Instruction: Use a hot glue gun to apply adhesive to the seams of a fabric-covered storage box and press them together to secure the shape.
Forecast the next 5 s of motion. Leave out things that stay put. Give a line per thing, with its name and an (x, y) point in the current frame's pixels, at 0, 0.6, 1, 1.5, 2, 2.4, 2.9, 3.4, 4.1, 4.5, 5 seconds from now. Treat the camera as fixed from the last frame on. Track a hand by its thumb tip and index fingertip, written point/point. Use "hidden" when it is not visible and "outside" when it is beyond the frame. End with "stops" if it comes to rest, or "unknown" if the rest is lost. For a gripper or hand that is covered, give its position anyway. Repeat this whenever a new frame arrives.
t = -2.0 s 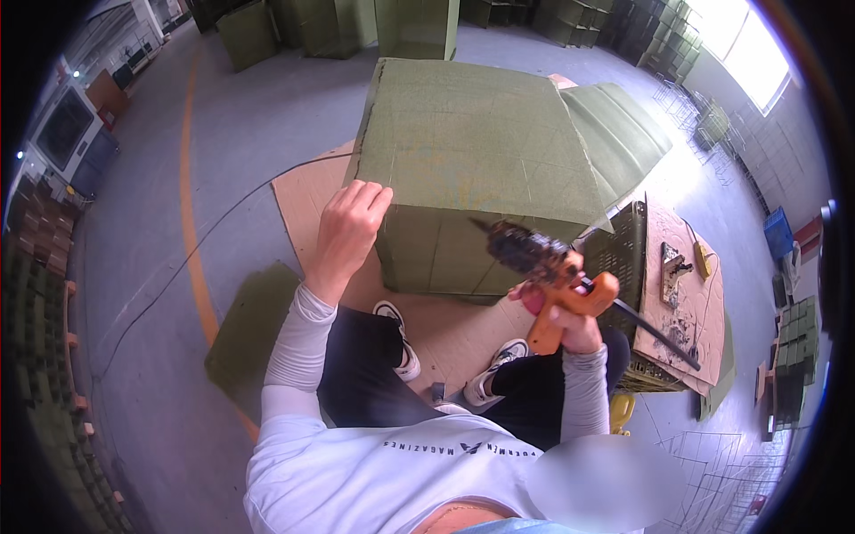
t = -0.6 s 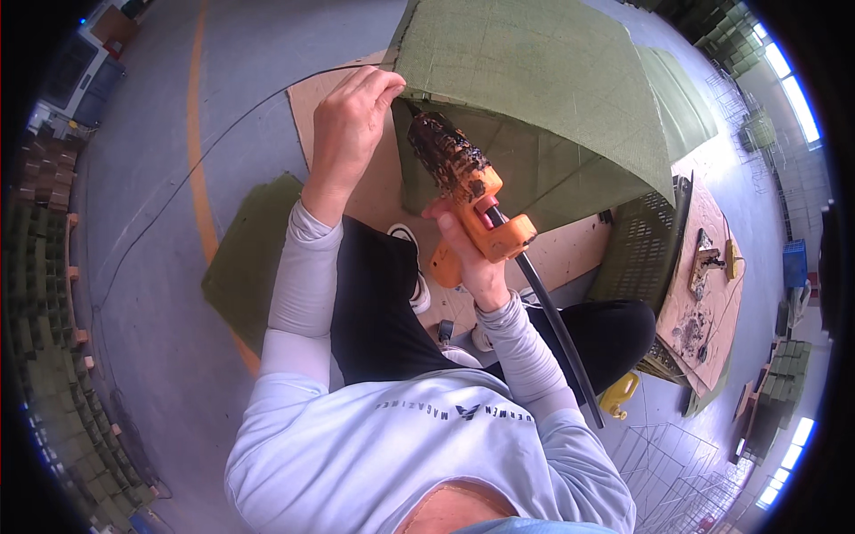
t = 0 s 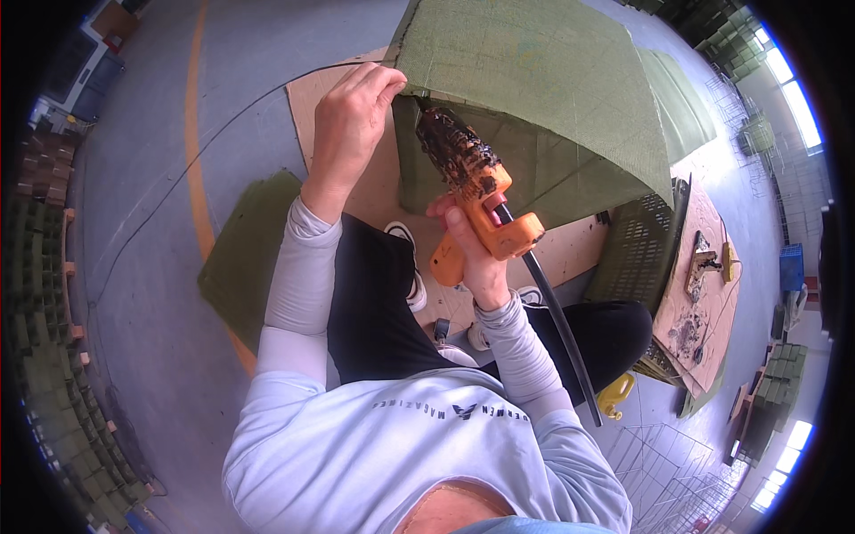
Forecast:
orange hot glue gun: (476, 195) (481, 200) (488, 203) (499, 205) (499, 204) (508, 205) (516, 208) (522, 211) (537, 219) (542, 221) (531, 218)
left hand: (402, 83)/(397, 76) (402, 85)/(396, 77) (401, 85)/(395, 77) (404, 83)/(398, 80) (403, 84)/(395, 76) (435, 101)/(434, 92) (445, 85)/(440, 84) (444, 87)/(441, 82) (461, 87)/(458, 85) (472, 89)/(467, 84) (474, 90)/(469, 86)
right hand: (439, 216)/(442, 205) (457, 216)/(449, 211) (463, 219)/(456, 214) (472, 221)/(473, 205) (468, 221)/(467, 208) (480, 221)/(480, 207) (488, 223)/(486, 212) (493, 225)/(491, 216) (510, 230)/(506, 220) (515, 231)/(518, 220) (504, 229)/(502, 218)

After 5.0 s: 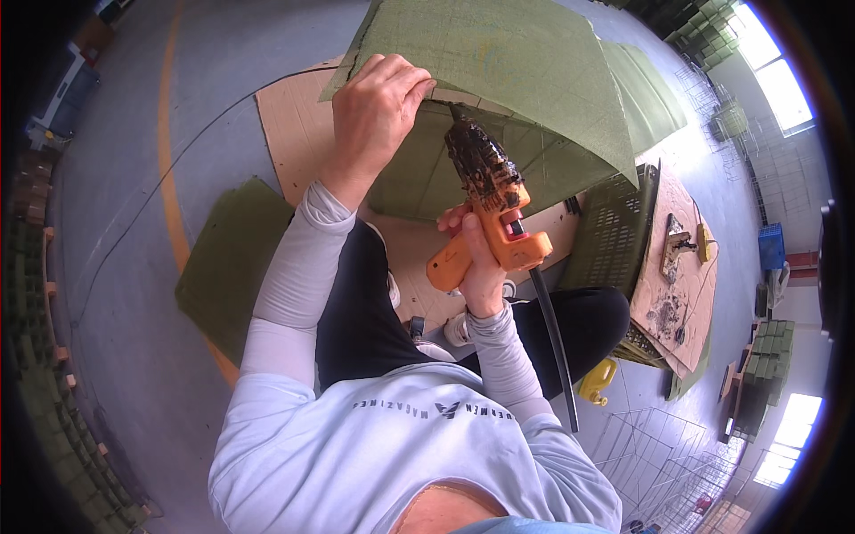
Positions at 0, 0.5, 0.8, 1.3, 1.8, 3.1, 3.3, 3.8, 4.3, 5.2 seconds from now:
orange hot glue gun: (493, 204) (482, 199) (506, 205) (518, 212) (528, 215) (537, 219) (543, 221) (523, 213) (544, 222) (561, 228)
green fabric box cover: (486, 57) (488, 57) (490, 56) (493, 55) (493, 54) (502, 51) (503, 50) (503, 51) (506, 53) (510, 52)
left hand: (431, 83)/(425, 80) (429, 84)/(424, 78) (454, 89)/(451, 84) (456, 86)/(451, 82) (469, 87)/(465, 83) (489, 95)/(486, 89) (488, 93)/(486, 89) (492, 95)/(487, 90) (505, 98)/(503, 94) (517, 100)/(514, 96)
right hand: (467, 217)/(465, 207) (450, 216)/(452, 204) (478, 217)/(475, 209) (490, 221)/(488, 214) (501, 222)/(499, 216) (513, 225)/(511, 218) (519, 226)/(514, 219) (498, 221)/(494, 215) (518, 226)/(516, 218) (536, 229)/(534, 220)

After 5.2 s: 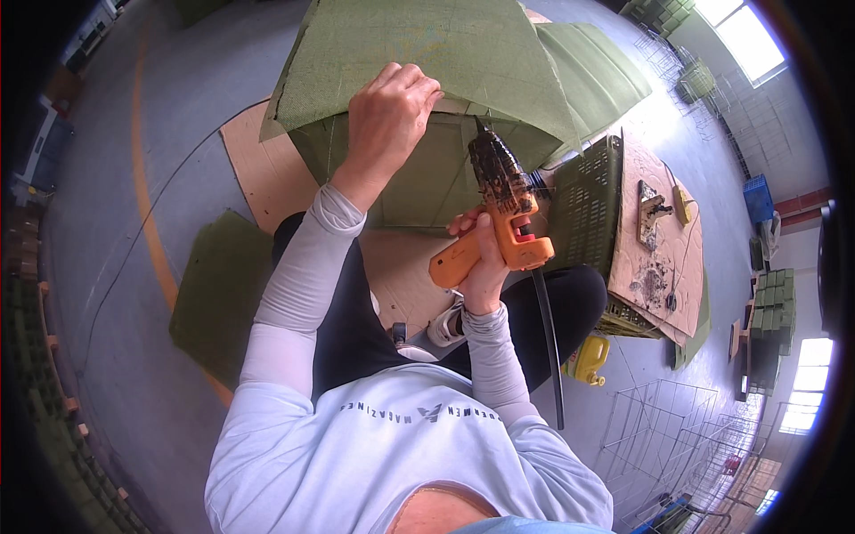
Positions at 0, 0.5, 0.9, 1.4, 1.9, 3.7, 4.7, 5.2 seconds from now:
orange hot glue gun: (506, 211) (486, 206) (484, 203) (507, 208) (523, 211) (559, 217) (576, 219) (580, 218)
left hand: (437, 94)/(434, 91) (438, 95)/(435, 91) (445, 93)/(442, 89) (451, 91)/(445, 87) (459, 93)/(453, 89) (472, 93)/(466, 89) (499, 94)/(492, 91) (503, 94)/(496, 91)
right hand: (480, 216)/(478, 208) (458, 216)/(459, 209) (456, 214)/(455, 206) (484, 214)/(482, 208) (503, 214)/(498, 208) (541, 214)/(531, 216) (561, 216)/(547, 219) (564, 214)/(548, 217)

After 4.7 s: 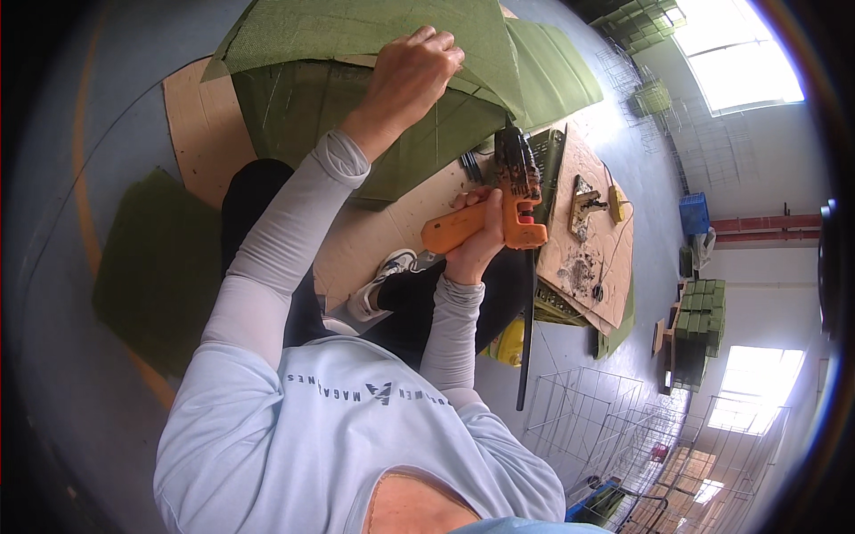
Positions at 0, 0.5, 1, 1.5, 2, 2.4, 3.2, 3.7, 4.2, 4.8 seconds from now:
orange hot glue gun: (514, 198) (518, 196) (535, 199) (536, 194) (529, 194) (547, 196) (549, 193) (550, 194) (547, 221) (616, 243)
green fabric box cover: (377, 20) (376, 21) (379, 34) (410, 46) (412, 46) (428, 45) (428, 49) (429, 49) (393, 39) (387, 33)
left hand: (456, 66)/(449, 61) (460, 66)/(454, 63) (467, 71)/(464, 71) (476, 65)/(459, 70) (476, 66)/(460, 71) (480, 67)/(467, 71) (480, 69)/(466, 74) (479, 68)/(468, 72) (462, 92)/(459, 91) (429, 165)/(422, 159)
right hand: (499, 192)/(484, 194) (502, 191)/(485, 192) (521, 194)/(503, 196) (521, 190)/(502, 191) (515, 191)/(496, 192) (535, 190)/(515, 192) (536, 188)/(517, 191) (537, 189)/(517, 192) (541, 229)/(523, 214) (630, 249)/(620, 237)

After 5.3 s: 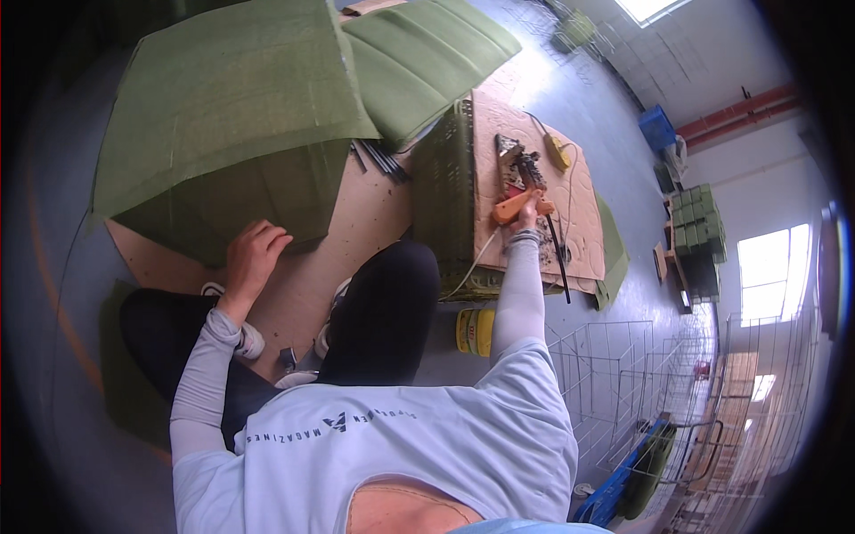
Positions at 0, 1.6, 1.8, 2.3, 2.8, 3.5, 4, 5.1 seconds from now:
left hand: (285, 238)/(279, 235) (345, 137)/(353, 142) (343, 136)/(353, 139) (337, 139)/(343, 145) (321, 135)/(330, 148) (305, 138)/(315, 154) (282, 144)/(294, 162) (243, 157)/(258, 172)
right hand: (536, 190)/(519, 190) (364, 133)/(363, 135) (361, 133)/(359, 133) (362, 129)/(360, 132) (362, 128)/(360, 132) (335, 132)/(332, 137) (303, 143)/(301, 149) (270, 157)/(268, 165)

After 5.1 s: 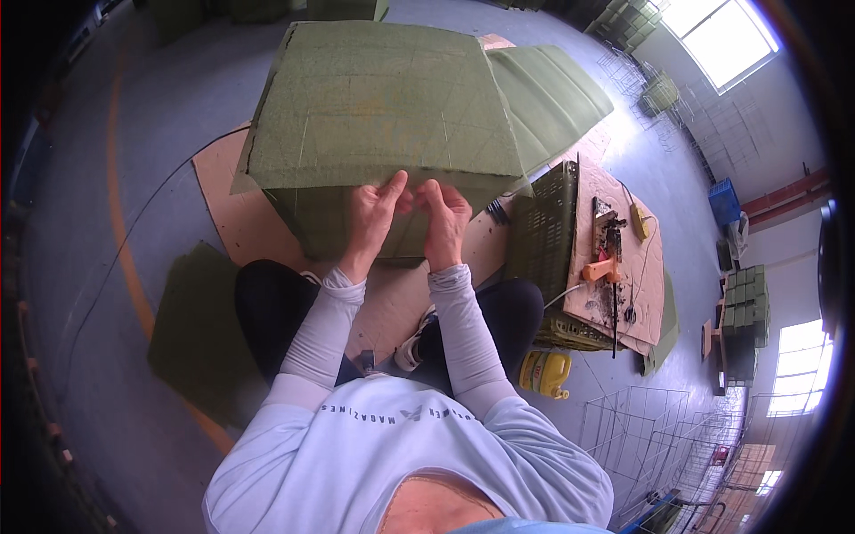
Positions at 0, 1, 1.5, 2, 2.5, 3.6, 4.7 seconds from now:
left hand: (406, 172)/(412, 189) (383, 168)/(389, 191) (360, 166)/(369, 184) (339, 169)/(347, 189) (323, 166)/(333, 190) (294, 168)/(303, 191) (267, 169)/(277, 186)
right hand: (428, 179)/(423, 185) (397, 167)/(393, 173) (379, 167)/(374, 179) (362, 168)/(357, 182) (349, 167)/(345, 180) (315, 173)/(314, 180) (285, 173)/(287, 178)

